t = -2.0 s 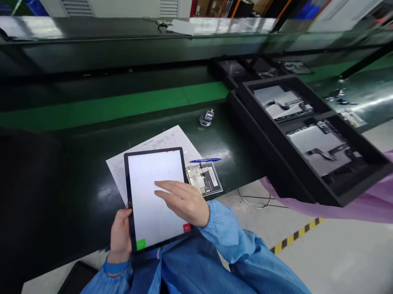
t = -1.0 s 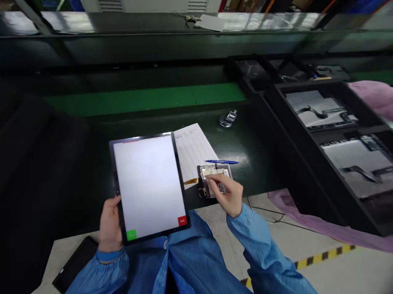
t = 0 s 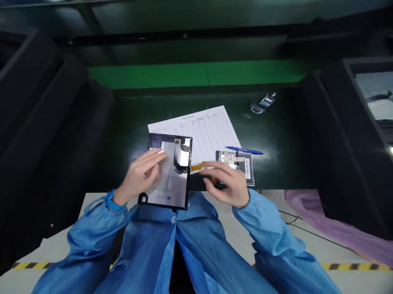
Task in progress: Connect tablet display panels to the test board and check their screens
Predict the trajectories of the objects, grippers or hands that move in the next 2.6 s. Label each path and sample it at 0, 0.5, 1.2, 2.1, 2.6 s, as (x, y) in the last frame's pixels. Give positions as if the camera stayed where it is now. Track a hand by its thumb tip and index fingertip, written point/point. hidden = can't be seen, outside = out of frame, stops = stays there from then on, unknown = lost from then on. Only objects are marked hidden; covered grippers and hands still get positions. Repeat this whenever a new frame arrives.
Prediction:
tablet display panel: (167, 171) (168, 170) (168, 170) (178, 85) (172, 60)
orange flex cable: (200, 167) (199, 172) hidden (183, 163) (183, 163)
left hand: (158, 167)/(170, 156) (184, 171)/(188, 171) (174, 180)/(177, 175) (118, 175)/(126, 169) unknown
right hand: (203, 179)/(196, 171) (194, 173)/(193, 173) (199, 152)/(194, 153) (196, 66)/(197, 69) (182, 50)/(186, 37)

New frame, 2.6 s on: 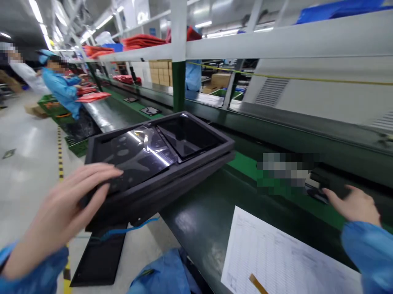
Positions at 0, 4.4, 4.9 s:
tablet display panel: (298, 178) (239, 154) (239, 154)
tablet display panel: (132, 155) (232, 241) (225, 236)
right hand: (321, 183)/(329, 175) (240, 269)/(250, 261) (237, 271)/(256, 254)

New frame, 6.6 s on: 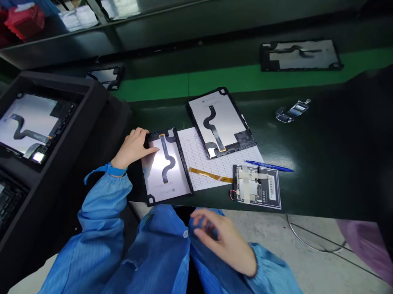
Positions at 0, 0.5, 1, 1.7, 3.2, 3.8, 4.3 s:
tablet display panel: (166, 166) (162, 186) (154, 180) (175, 178) (178, 172) stops
orange flex cable: (211, 176) (211, 176) (211, 176) (247, 197) (220, 183) (219, 186) (219, 188)
left hand: (157, 148)/(149, 134) (128, 196)/(123, 188) (143, 219)/(138, 219) (188, 214)/(191, 222) (196, 184)/(197, 188) (202, 186)/(202, 191) (203, 189)/(204, 194)
right hand: (197, 224)/(192, 211) (189, 211)/(194, 195) (187, 163)/(180, 158) (241, 178)/(230, 187) (210, 185)/(207, 188) (209, 186)/(208, 190) (207, 188)/(206, 193)

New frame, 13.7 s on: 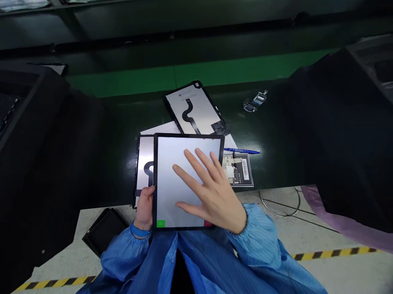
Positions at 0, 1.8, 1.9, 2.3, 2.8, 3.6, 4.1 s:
tablet display panel: (187, 181) (114, 230) (150, 208) (157, 186) (164, 187) stops
orange flex cable: hidden (214, 168) (214, 168) (214, 168) (207, 178) (203, 180) (194, 167)
left hand: (156, 186)/(159, 182) (107, 186)/(107, 189) unknown
right hand: (177, 203)/(174, 167) (177, 188)/(164, 185) (178, 175)/(164, 175) (179, 175)/(165, 169) (200, 185)/(196, 169) (193, 182)/(193, 185) (189, 152)/(183, 146)

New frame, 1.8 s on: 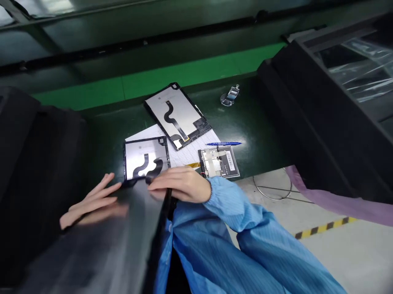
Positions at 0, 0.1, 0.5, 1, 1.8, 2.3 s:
tablet display panel: (104, 241) (140, 213) (148, 190) (152, 190) (154, 189) (155, 191)
orange flex cable: (193, 165) (193, 165) (193, 165) (189, 175) (189, 177) (180, 166)
right hand: (163, 188)/(151, 188) (164, 176)/(151, 179) (168, 176)/(153, 173) (187, 182)/(181, 167) (178, 181)/(180, 184) (173, 152)/(168, 148)

